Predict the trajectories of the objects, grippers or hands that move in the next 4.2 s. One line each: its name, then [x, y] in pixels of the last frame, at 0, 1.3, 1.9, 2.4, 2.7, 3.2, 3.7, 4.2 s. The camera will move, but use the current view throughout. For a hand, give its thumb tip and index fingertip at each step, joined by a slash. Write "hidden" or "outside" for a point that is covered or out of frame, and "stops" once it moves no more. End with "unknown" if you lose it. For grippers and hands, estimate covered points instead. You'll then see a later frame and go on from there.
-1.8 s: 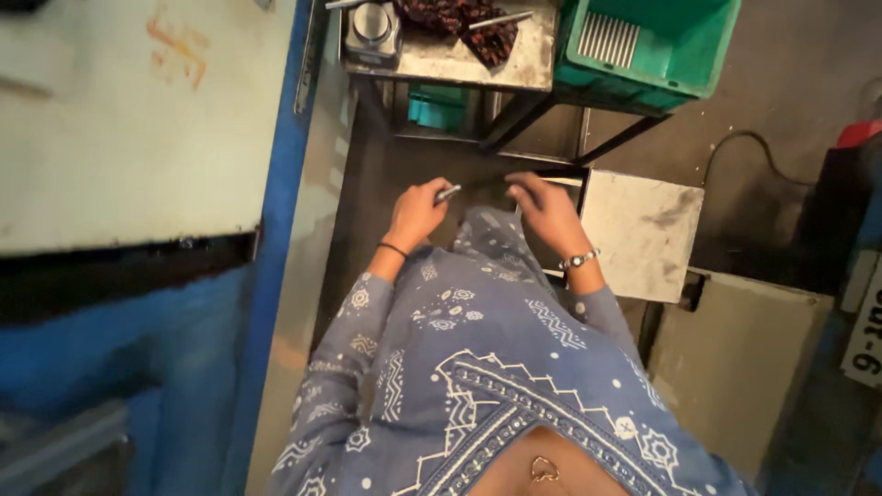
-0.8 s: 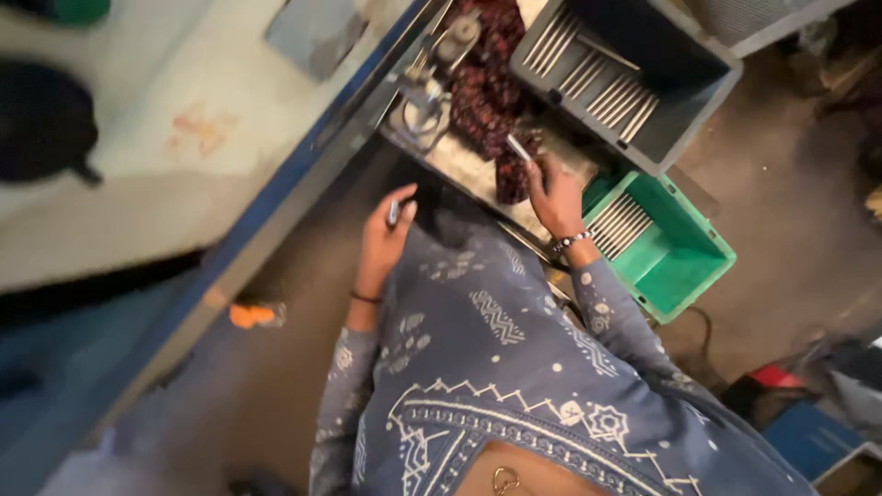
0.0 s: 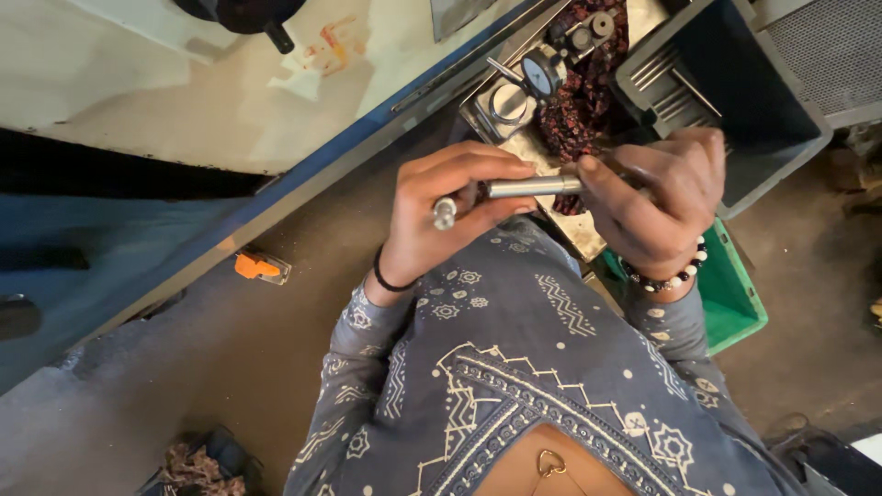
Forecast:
steel rod: [444, 214] [433, 245] [415, 179] [400, 191] [404, 198] [405, 191] [422, 181] [440, 147]
steel rod: [535, 186] [528, 178] [581, 68] [607, 48] [612, 41] [611, 43] [593, 36] [652, 196]
left hand: [524, 204]/[523, 165] [506, 203]/[496, 172] [444, 160]/[443, 189] [425, 173]/[430, 201] [428, 180]/[431, 208] [430, 173]/[433, 200] [446, 167]/[447, 194] [458, 154]/[456, 151]
right hand: [578, 162]/[586, 166] [566, 168]/[568, 149] [566, 71]/[573, 60] [585, 51]/[595, 33] [593, 42]/[603, 28] [594, 43]/[600, 30] [574, 37]/[580, 24] [628, 200]/[622, 195]

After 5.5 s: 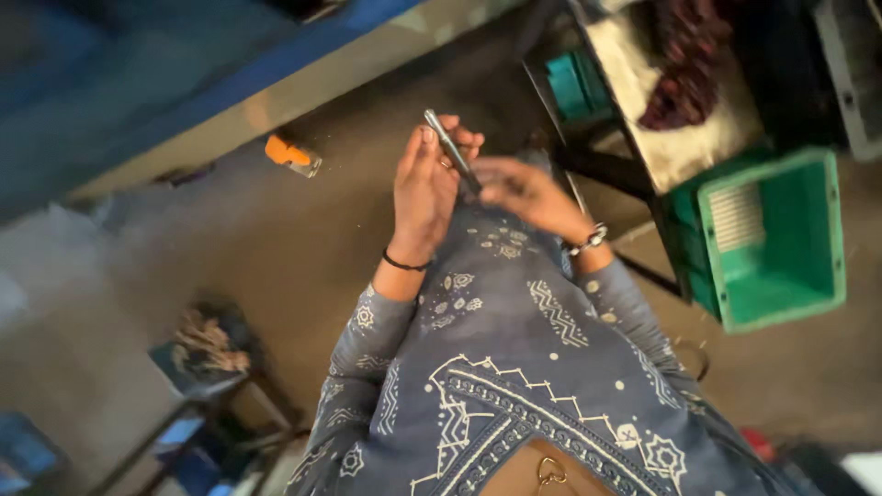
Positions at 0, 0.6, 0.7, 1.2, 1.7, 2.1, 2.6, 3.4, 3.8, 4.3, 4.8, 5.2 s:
steel rod: [452, 152] [350, 61] [305, 24] [247, 36] [202, 45] hidden hidden hidden hidden hidden hidden hidden
blue sliding machine door with window grid and steel handle: [131, 69] [131, 69] [131, 69] outside outside outside outside outside outside outside outside outside
left hand: [426, 132]/[453, 122] [188, 112]/[100, 84] [127, 45]/outside outside [109, 59]/[4, 10] outside outside outside outside outside outside outside
right hand: [495, 188]/[487, 168] [365, 39]/[360, 33] outside outside [168, 55]/[150, 39] [54, 128]/outside [46, 94]/outside outside outside outside outside outside

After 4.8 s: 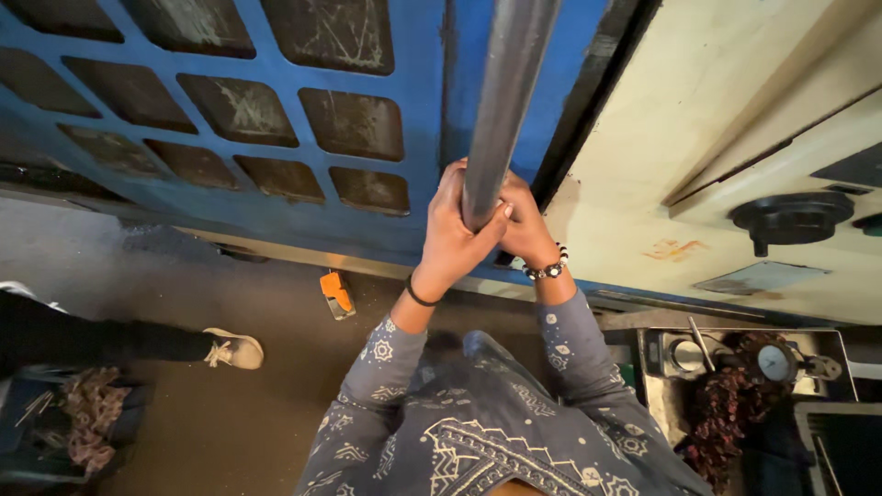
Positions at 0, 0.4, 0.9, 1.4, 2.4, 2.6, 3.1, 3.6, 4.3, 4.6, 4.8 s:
blue sliding machine door with window grid and steel handle: [338, 124] [344, 124] [345, 124] [347, 122] [348, 123] [348, 123] [347, 122] [347, 122] [350, 123] stops
right hand: [472, 209]/[467, 191] [476, 212]/[477, 197] [481, 208]/[481, 197] [481, 207]/[480, 190] [480, 207]/[481, 196] [481, 208]/[483, 198] [481, 206]/[483, 199] [482, 206]/[483, 199] [487, 198]/[484, 188] [497, 200]/[493, 192] [493, 204]/[493, 197]

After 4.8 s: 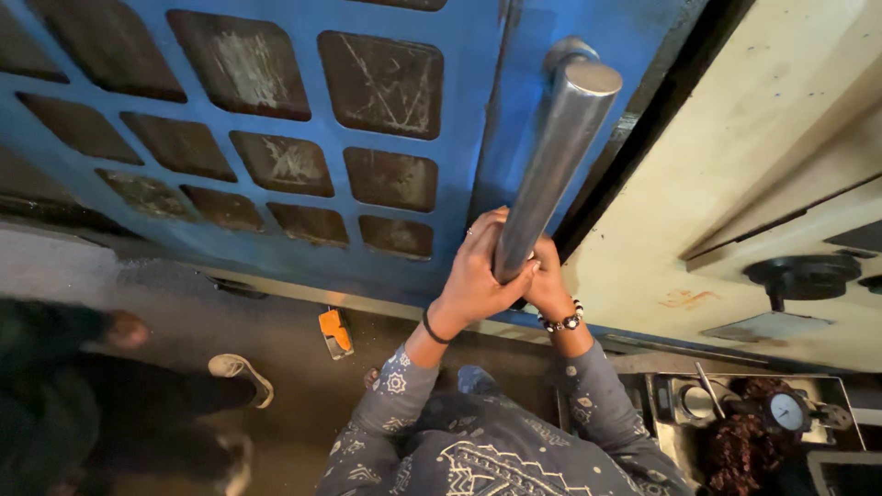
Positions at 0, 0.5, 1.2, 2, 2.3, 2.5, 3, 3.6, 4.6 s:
blue sliding machine door with window grid and steel handle: [378, 178] [340, 172] [304, 194] [286, 213] [291, 223] [296, 226] [306, 241] [305, 261] [309, 265]
left hand: [533, 265]/[523, 227] [489, 254]/[462, 218] [395, 211]/[370, 204] [391, 192]/[368, 188] [394, 191]/[374, 182] [396, 189]/[376, 184] [399, 184]/[376, 174] [402, 182]/[378, 181] [403, 185]/[379, 185]
right hand: [506, 254]/[505, 246] [456, 252]/[463, 243] [401, 247]/[375, 212] [397, 232]/[373, 190] [394, 227]/[375, 186] [394, 226]/[372, 193] [395, 222]/[368, 185] [390, 218]/[374, 170] [395, 221]/[373, 184]

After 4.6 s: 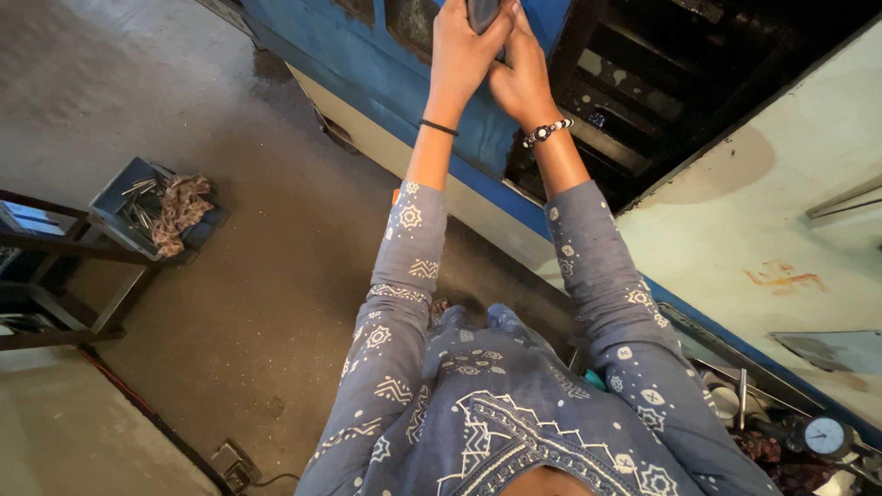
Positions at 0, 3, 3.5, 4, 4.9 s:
blue sliding machine door with window grid and steel handle: [400, 62] hidden hidden [447, 78] [519, 63]

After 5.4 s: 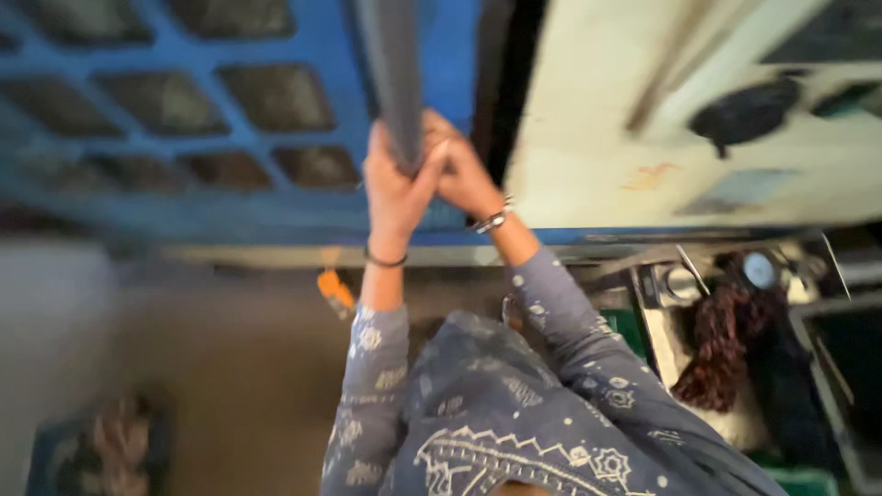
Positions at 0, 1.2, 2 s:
blue sliding machine door with window grid and steel handle: [269, 103] [252, 77] [301, 110]
left hand: [443, 146]/[413, 123] [421, 148]/[397, 115] [405, 150]/[379, 128]
right hand: [411, 168]/[414, 160] [398, 157]/[390, 141] [397, 168]/[373, 132]

